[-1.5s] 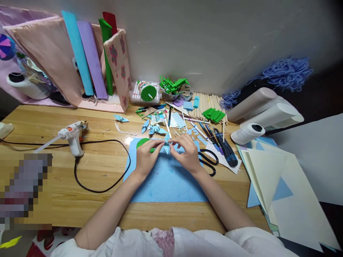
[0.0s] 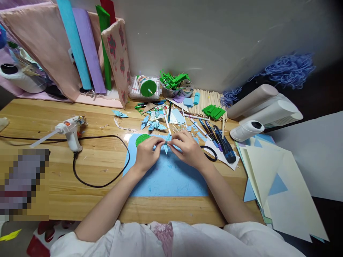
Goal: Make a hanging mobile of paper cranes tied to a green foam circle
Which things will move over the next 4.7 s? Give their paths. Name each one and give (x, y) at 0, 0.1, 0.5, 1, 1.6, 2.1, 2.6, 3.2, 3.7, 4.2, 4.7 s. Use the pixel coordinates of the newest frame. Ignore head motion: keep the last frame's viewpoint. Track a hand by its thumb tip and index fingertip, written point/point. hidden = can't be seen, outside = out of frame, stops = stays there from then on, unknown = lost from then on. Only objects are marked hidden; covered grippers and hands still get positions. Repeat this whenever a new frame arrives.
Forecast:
white hot glue gun: (71, 131) (71, 131) (71, 131) (71, 131) (71, 131) (71, 131) (71, 131) (71, 131) (73, 134) (160, 152) (192, 144)
light blue paper crane: (167, 144) (167, 144) (167, 145) (168, 146) (168, 146) (167, 145) (144, 113) (128, 119) stops
left hand: (164, 142)/(166, 143) (163, 143)/(166, 144) (165, 144)/(167, 145) (165, 145)/(167, 145) (165, 145)/(167, 146) (164, 144)/(167, 145) (118, 139)/(124, 137) (97, 153)/(105, 153) (81, 146)/(80, 147) (155, 173)/(152, 172) (150, 127)/(146, 135)
right hand: (170, 145)/(169, 146) (171, 147)/(169, 148) (172, 144)/(171, 145) (171, 146)/(170, 147) (172, 146)/(171, 147) (172, 146)/(170, 144) (144, 112)/(144, 112) (129, 114)/(129, 114) (133, 149)/(132, 154) (153, 160)/(143, 153) (189, 145)/(178, 146)

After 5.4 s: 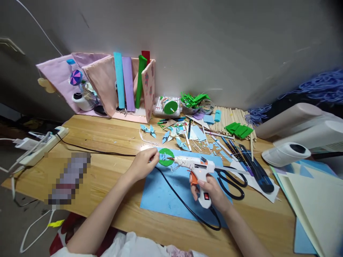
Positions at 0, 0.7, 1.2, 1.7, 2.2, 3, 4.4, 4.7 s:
white hot glue gun: (199, 171) (198, 171) (198, 170) (126, 147) (116, 143) stops
light blue paper crane: (165, 157) (163, 159) (156, 158) (102, 171) (136, 174) (185, 170) (178, 172) (178, 172)
left hand: (159, 154)/(153, 161) (158, 157)/(152, 165) (150, 157)/(143, 166) (85, 176)/(86, 186) (122, 177)/(120, 188) (184, 169)/(178, 176) (172, 146)/(172, 144) (161, 143)/(161, 145)
right hand: (195, 178)/(191, 190) (194, 180)/(192, 187) (193, 179)/(184, 181) (120, 154)/(122, 151) (124, 154)/(122, 148) (221, 150)/(219, 150) (221, 140)/(219, 142) (194, 134)/(191, 135)

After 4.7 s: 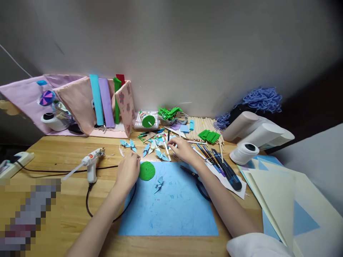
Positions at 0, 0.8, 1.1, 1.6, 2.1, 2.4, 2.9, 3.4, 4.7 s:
light blue paper crane: (159, 185) (159, 185) (159, 185) (159, 185) (159, 185) (159, 185) (159, 185) (160, 185) (167, 180)
short white string loop: hidden (122, 153) (122, 153) (123, 155) (141, 134) (157, 133) (178, 160) (162, 183) (169, 182)
left hand: (139, 158)/(140, 160) (131, 165)/(137, 161) (130, 167)/(136, 161) (131, 168)/(135, 161) (131, 167)/(135, 161) (130, 166)/(134, 162) (152, 189)/(146, 179) (158, 189)/(156, 187) (162, 181)/(161, 182)

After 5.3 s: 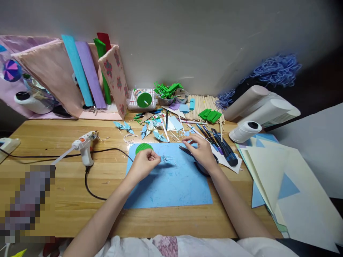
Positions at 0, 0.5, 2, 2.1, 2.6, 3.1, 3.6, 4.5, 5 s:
left hand: (160, 160)/(158, 161) (159, 158)/(157, 160) (159, 160)/(157, 161) (159, 160)/(158, 161) (159, 160)/(158, 162) (159, 160)/(158, 162) (159, 161)/(159, 162) (165, 159)/(161, 155) (164, 158)/(166, 156)
right hand: (185, 142)/(183, 142) (184, 133)/(183, 134) (185, 128)/(185, 130) (185, 131)/(185, 133) (172, 160)/(170, 160) (169, 161)/(166, 162) (168, 161)/(166, 163) (170, 160)/(168, 160) (170, 159)/(168, 160)

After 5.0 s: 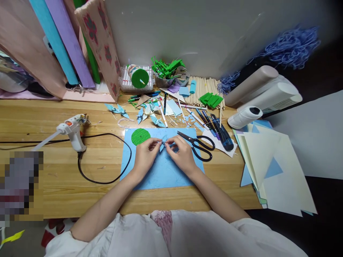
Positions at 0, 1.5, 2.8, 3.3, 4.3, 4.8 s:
light blue paper crane: (162, 145) (163, 146) (163, 146) (163, 147) (151, 100) (119, 98)
left hand: (162, 143)/(163, 142) (163, 145)/(165, 144) (162, 145)/(165, 145) (162, 145)/(165, 145) (133, 140)/(133, 135) (107, 157)/(114, 160)
right hand: (168, 144)/(165, 145) (167, 144)/(165, 145) (167, 144)/(165, 145) (166, 144)/(165, 145) (158, 100)/(156, 100) (119, 95)/(117, 97)

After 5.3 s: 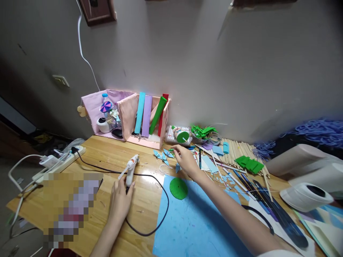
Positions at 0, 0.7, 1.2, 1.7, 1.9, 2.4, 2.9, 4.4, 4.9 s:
white hot glue gun: (131, 168) (222, 191) (238, 198) (228, 208) (226, 207) (226, 208) (225, 207) (136, 164) (136, 164)
light blue paper crane: hidden hidden (182, 164) (189, 179) (191, 182) (190, 183) (188, 182) (204, 202) (199, 196)
left hand: (133, 182)/(128, 178) (191, 184)/(192, 187) (179, 165)/(178, 167) (184, 175)/(181, 180) (188, 179)/(183, 184) (190, 181)/(183, 186) (185, 179)/(179, 184) (202, 196)/(197, 203) (194, 192)/(191, 198)
right hand: (175, 152)/(170, 150) (219, 191)/(203, 189) (236, 202)/(216, 196) (227, 218)/(211, 216) (225, 217)/(213, 220) (225, 218)/(217, 225) (223, 217)/(210, 219) (236, 179)/(233, 179) (203, 175)/(201, 176)

